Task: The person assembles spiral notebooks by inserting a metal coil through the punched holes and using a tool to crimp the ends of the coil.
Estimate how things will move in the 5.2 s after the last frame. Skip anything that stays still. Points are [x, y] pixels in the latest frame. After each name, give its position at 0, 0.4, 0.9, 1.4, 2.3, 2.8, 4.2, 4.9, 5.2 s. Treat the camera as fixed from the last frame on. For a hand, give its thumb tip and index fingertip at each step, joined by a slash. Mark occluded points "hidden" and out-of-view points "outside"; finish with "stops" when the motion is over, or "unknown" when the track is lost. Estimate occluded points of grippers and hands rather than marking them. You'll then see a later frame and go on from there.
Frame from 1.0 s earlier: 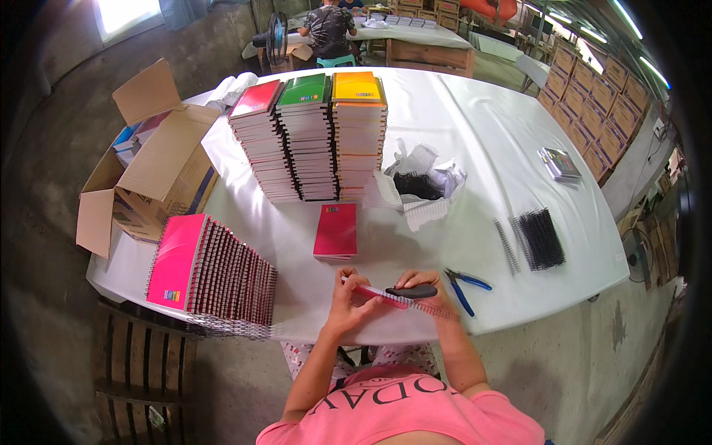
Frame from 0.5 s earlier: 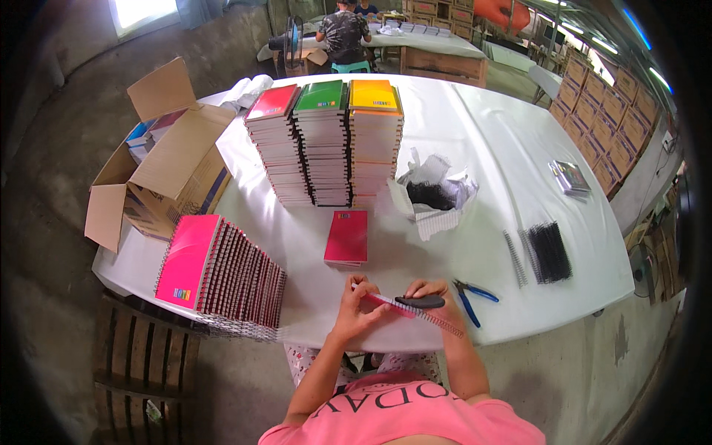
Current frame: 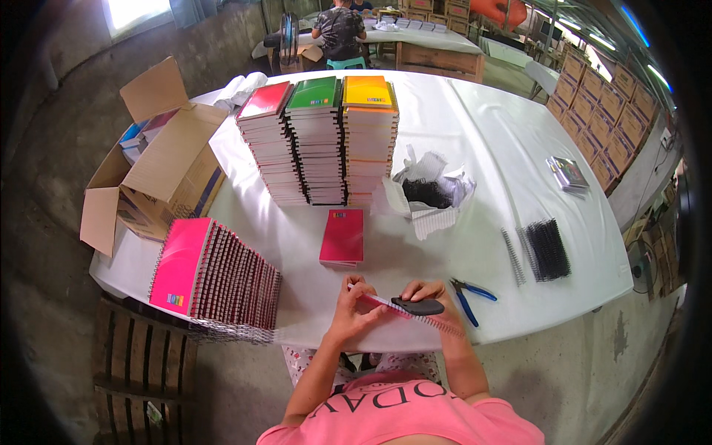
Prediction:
pink notebook with spiral coil: [390, 306] [391, 307] [385, 308] [386, 308] [390, 310] [392, 311] [396, 312] [398, 318] [398, 311]
black handheld coil tool: [419, 306] [422, 307] [403, 306] [392, 298] [398, 305] [377, 294] [425, 321] [402, 303] [409, 296]
left hand: [386, 309]/[371, 295] [385, 309]/[372, 294] [387, 311]/[372, 295] [385, 309]/[373, 294] [388, 310]/[370, 291] [392, 312]/[363, 286] [374, 299]/[375, 295] [397, 321]/[378, 292] [398, 314]/[372, 290]
right hand: [418, 304]/[415, 298] [421, 304]/[416, 298] [412, 306]/[402, 298] [409, 299]/[398, 289] [401, 295]/[395, 291] [390, 294]/[381, 286] [421, 330]/[431, 313] [413, 300]/[407, 294] [412, 301]/[406, 293]

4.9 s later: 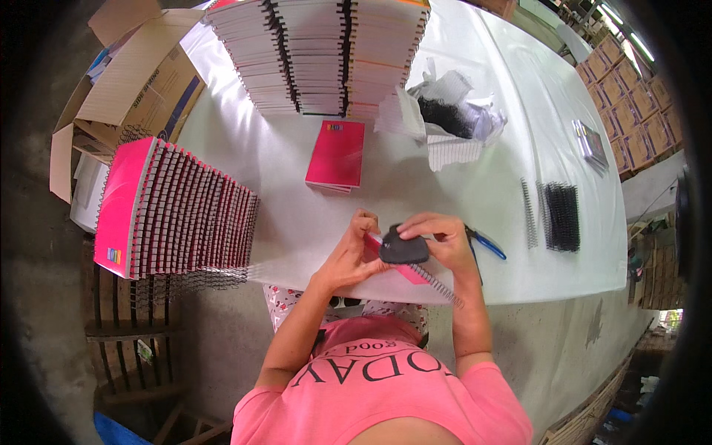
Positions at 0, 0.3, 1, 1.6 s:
black handheld coil tool: [404, 247] [413, 239] [380, 232] [485, 196]
left hand: [394, 265]/[375, 227] [395, 256]/[368, 223] [388, 251]/[367, 226] [379, 237]/[375, 230]
right hand: [417, 245]/[411, 236] [415, 244]/[410, 234] [397, 236]/[388, 227] [473, 244]/[493, 214]

